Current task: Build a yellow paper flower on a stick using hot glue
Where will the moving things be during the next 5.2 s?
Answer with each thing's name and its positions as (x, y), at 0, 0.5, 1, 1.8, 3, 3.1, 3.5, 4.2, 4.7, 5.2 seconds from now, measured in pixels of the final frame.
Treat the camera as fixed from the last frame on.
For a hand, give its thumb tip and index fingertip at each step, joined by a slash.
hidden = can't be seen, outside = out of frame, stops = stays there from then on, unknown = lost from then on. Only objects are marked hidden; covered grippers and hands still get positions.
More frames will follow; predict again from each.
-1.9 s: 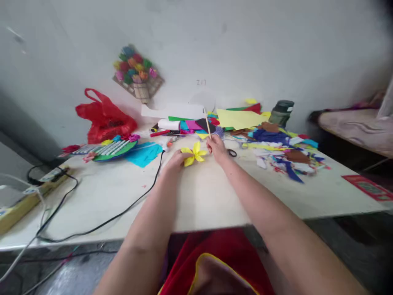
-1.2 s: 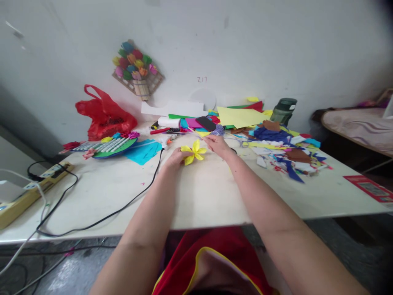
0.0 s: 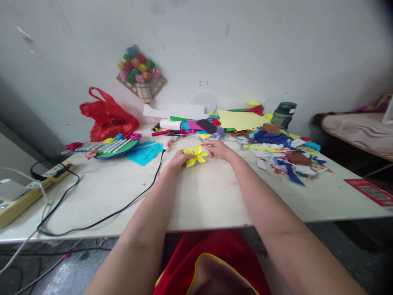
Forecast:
thin wooden stick: (200, 144) (201, 145) (199, 142) (199, 143) (197, 148) (197, 148) (196, 149) stops
left hand: (197, 156)/(194, 154) (194, 154)/(192, 144) (190, 149)/(189, 143) (193, 148)/(192, 147) (197, 151)/(198, 153) (196, 152)/(197, 152) (197, 154)/(196, 153) (196, 152)/(197, 153) (195, 151)/(193, 154) (196, 151)/(197, 151)

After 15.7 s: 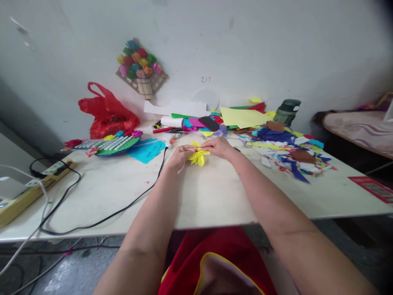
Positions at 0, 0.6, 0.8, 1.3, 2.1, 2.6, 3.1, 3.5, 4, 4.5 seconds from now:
left hand: (198, 152)/(197, 150) (196, 146)/(196, 150) (196, 147)/(196, 150) (199, 149)/(197, 154) (199, 151)/(198, 151) (198, 152)/(199, 152) (201, 150)/(200, 152) (191, 140)/(193, 145) (191, 142)/(194, 141) (193, 144)/(196, 140)

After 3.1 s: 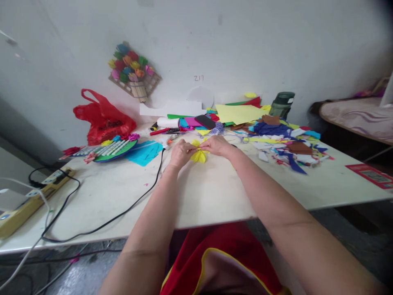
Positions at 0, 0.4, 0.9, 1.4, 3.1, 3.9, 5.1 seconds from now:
left hand: (197, 149)/(197, 151) (186, 140)/(189, 145) (186, 142)/(190, 140) (188, 144)/(192, 140) (197, 150)/(196, 147) (191, 145)/(191, 146) (196, 149)/(192, 151)

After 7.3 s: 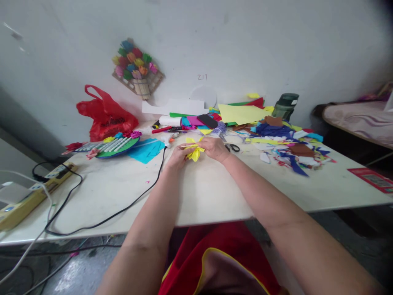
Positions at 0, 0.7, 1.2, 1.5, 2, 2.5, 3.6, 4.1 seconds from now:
yellow paper flower: (195, 151) (194, 152) (194, 151) (195, 151) (190, 145) (182, 139) (143, 144) (130, 139)
thin wooden stick: (192, 145) (191, 146) (192, 146) (193, 146) (195, 139) (191, 129) (143, 134) (130, 128)
white hot glue gun: (170, 140) (170, 140) (170, 140) (170, 140) (170, 140) (170, 140) (158, 141) (163, 139)
left hand: (197, 150)/(195, 145) (196, 150)/(195, 146) (196, 149)/(195, 147) (195, 146)/(194, 148) (189, 140)/(189, 143) (178, 133)/(179, 137) (134, 143)/(139, 144) (123, 137)/(126, 137)
right hand: (202, 146)/(196, 147) (198, 145)/(196, 147) (200, 145)/(196, 146) (200, 145)/(196, 146) (213, 132)/(210, 126) (208, 144)/(203, 143) (163, 146)/(165, 141) (174, 145)/(174, 137)

